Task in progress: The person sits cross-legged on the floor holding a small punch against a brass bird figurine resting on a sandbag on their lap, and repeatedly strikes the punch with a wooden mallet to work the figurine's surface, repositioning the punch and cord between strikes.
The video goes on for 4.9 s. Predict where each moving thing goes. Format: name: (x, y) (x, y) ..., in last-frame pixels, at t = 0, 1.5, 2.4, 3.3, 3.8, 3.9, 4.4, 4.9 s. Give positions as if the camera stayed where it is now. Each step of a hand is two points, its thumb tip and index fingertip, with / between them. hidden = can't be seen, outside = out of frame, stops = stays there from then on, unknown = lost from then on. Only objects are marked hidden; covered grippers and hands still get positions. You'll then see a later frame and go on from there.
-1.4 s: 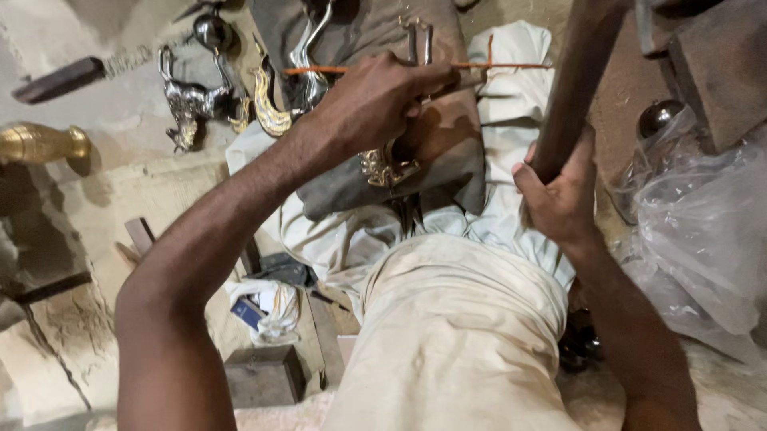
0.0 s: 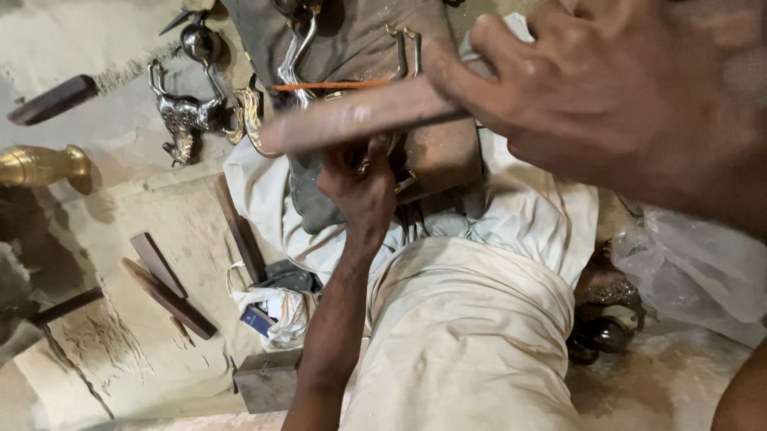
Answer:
long wooden mallet bar: (461, 91) outside (586, 46) outside outside (564, 11) outside outside
small metal punch: hidden outside outside outside outside outside outside (403, 77)
left hand: (378, 135)/(353, 123) (363, 33)/outside outside outside outside outside outside (399, 95)/(403, 57)
right hand: (506, 75)/(451, 33) (591, 2)/outside (526, 113)/(589, 43) (524, 108)/(579, 22) (525, 99)/(604, 19) (519, 118)/(593, 45) (580, 62)/outside unknown

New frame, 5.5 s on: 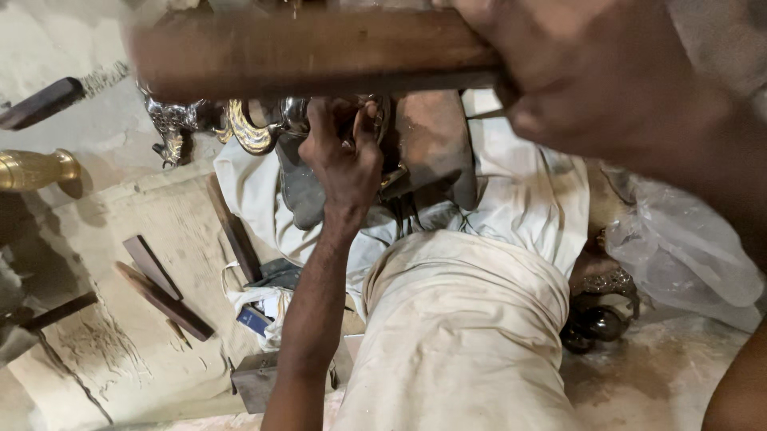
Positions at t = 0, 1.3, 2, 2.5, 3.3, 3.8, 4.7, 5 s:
long wooden mallet bar: (419, 50) (500, 16) outside outside outside outside outside outside
small metal punch: hidden (365, 59) outside outside hidden hidden outside outside
left hand: (361, 113)/(337, 84) (357, 69)/(361, 22) outside outside (339, 70)/(331, 58) (345, 17)/outside (363, 36)/outside (386, 26)/outside
right hand: (512, 54)/outside (556, 46)/outside (505, 58)/outside (530, 57)/outside outside outside (514, 33)/outside (505, 79)/outside

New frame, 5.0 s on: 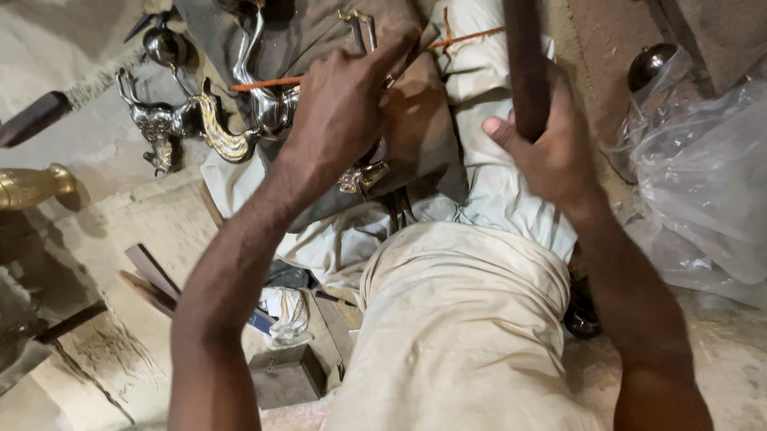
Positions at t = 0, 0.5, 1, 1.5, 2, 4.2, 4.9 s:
long wooden mallet bar: (527, 66) (504, 139) (490, 147) (503, 131) (525, 127) hidden (405, 6)
small metal punch: (405, 60) (429, 82) (431, 108) (421, 102) (411, 94) hidden (213, 162)
orange cord: (425, 47) (425, 47) (425, 47) (425, 47) (425, 47) (425, 47) (310, 48)
left hand: (382, 95)/(411, 35) (412, 105)/(434, 67) (399, 117)/(439, 89) (392, 115)/(425, 92) (388, 111)/(410, 87) (329, 128)/(302, 124) (257, 152)/(218, 154)
right hand: (478, 132)/(521, 64) (474, 179)/(503, 136) (465, 207)/(489, 157) (469, 198)/(499, 162) (485, 196)/(515, 150) unknown

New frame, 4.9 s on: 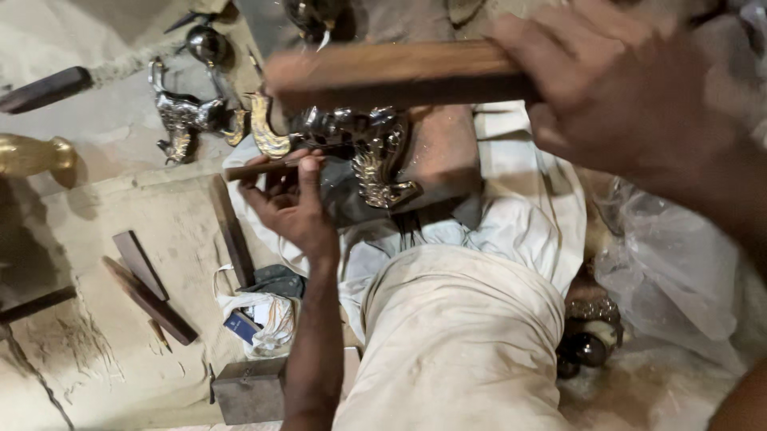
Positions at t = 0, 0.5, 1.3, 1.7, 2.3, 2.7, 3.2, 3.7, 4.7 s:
long wooden mallet bar: (479, 72) (443, 24) (527, 19) (601, 62) (559, 62) (563, 54) (564, 50) (542, 117) (521, 129)
small metal punch: (271, 166) (376, 163) (375, 131) (374, 114) (383, 59) (376, 27) (414, 30) (402, 30) (429, 68)
orange cord: (394, 95) (345, 84) (379, 91) (398, 67) (392, 41) stops
large metal animal figurine on a ball: (342, 123) (342, 123) (318, 120) (316, 104) (315, 75) stops
left hand: (313, 164)/(275, 160) (401, 159)/(378, 145) (400, 129)/(364, 103) (394, 112)/(362, 82) (401, 82)/(376, 47) (397, 67)/(378, 14) (416, 73)/(413, 13) (418, 66)/(412, 4) (410, 89)/(440, 56)
right hand: (524, 86)/(508, 42) (421, 82)/(444, 62) (500, 43)/(514, 38) (567, 61)/(581, 57) (528, 79)/(540, 65) (528, 90)/(544, 77) (521, 131)/(568, 75) (499, 170)/(526, 143) (498, 184)/(525, 144)

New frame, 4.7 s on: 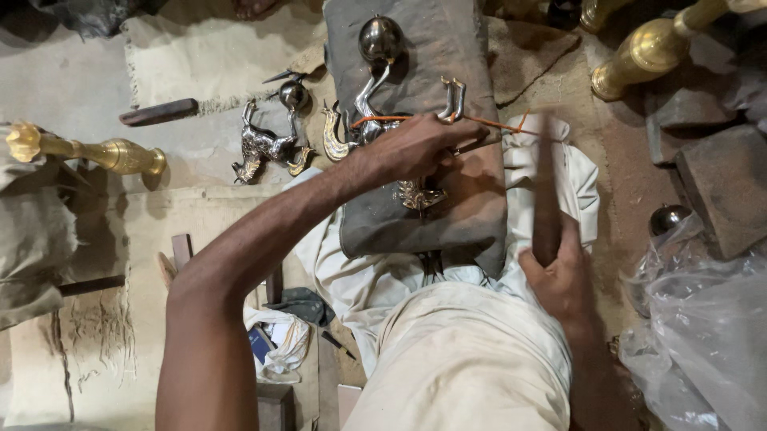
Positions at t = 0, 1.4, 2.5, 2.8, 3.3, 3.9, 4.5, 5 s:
long wooden mallet bar: (546, 204) (549, 208) (544, 208) (542, 210) (601, 144) (540, 111) (483, 105) (508, 109)
small metal punch: (472, 144) (477, 150) (470, 159) (469, 164) (446, 146) (423, 137) (417, 148) (411, 157)
left hand: (454, 158)/(482, 136) (453, 162)/(489, 140) (450, 167)/(482, 149) (450, 170)/(481, 155) (432, 158)/(458, 132) (416, 159)/(423, 117) (413, 166)/(390, 153) (416, 168)/(406, 138)
right hand: (522, 248)/(549, 217) (504, 247)/(541, 219) (508, 255)/(550, 226) (509, 253)/(547, 219) (545, 215)/(575, 175) (570, 143)/(558, 87) (523, 103)/(491, 80) (538, 118)/(529, 78)

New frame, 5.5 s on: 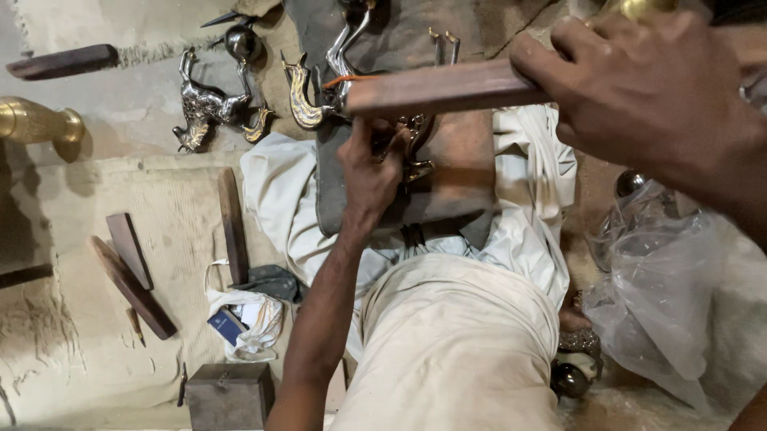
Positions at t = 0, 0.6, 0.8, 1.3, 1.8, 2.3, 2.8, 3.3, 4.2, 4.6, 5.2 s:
long wooden mallet bar: (527, 79) (569, 97) (578, 101) (592, 122) (560, 61) (538, 22) (507, 28) (520, 34) (551, 22) (582, 37) (605, 80)
small metal punch: (391, 105) (386, 88) (410, 83) (456, 100) (431, 78) hidden hidden hidden (387, 93) (390, 83) (465, 86)
left hand: (403, 131)/(385, 110) (396, 115)/(393, 82) (414, 109)/(425, 63) (435, 116)/(469, 89) (414, 109)/(441, 53) (395, 114)/(383, 66) (396, 117)/(370, 108) (396, 114)/(367, 101) (403, 107)/(385, 74) (402, 96)/(386, 51) (444, 96)/(484, 69)
right hand: (559, 89)/(534, 42) (587, 131)/(591, 73) (584, 136)/(602, 93) (564, 151)/(599, 114) (576, 89)/(592, 43) (563, 46)/outside (485, 35)/outside (500, 52)/(455, 7) (546, 32)/outside (588, 50)/(575, 0) (593, 119)/(623, 96)

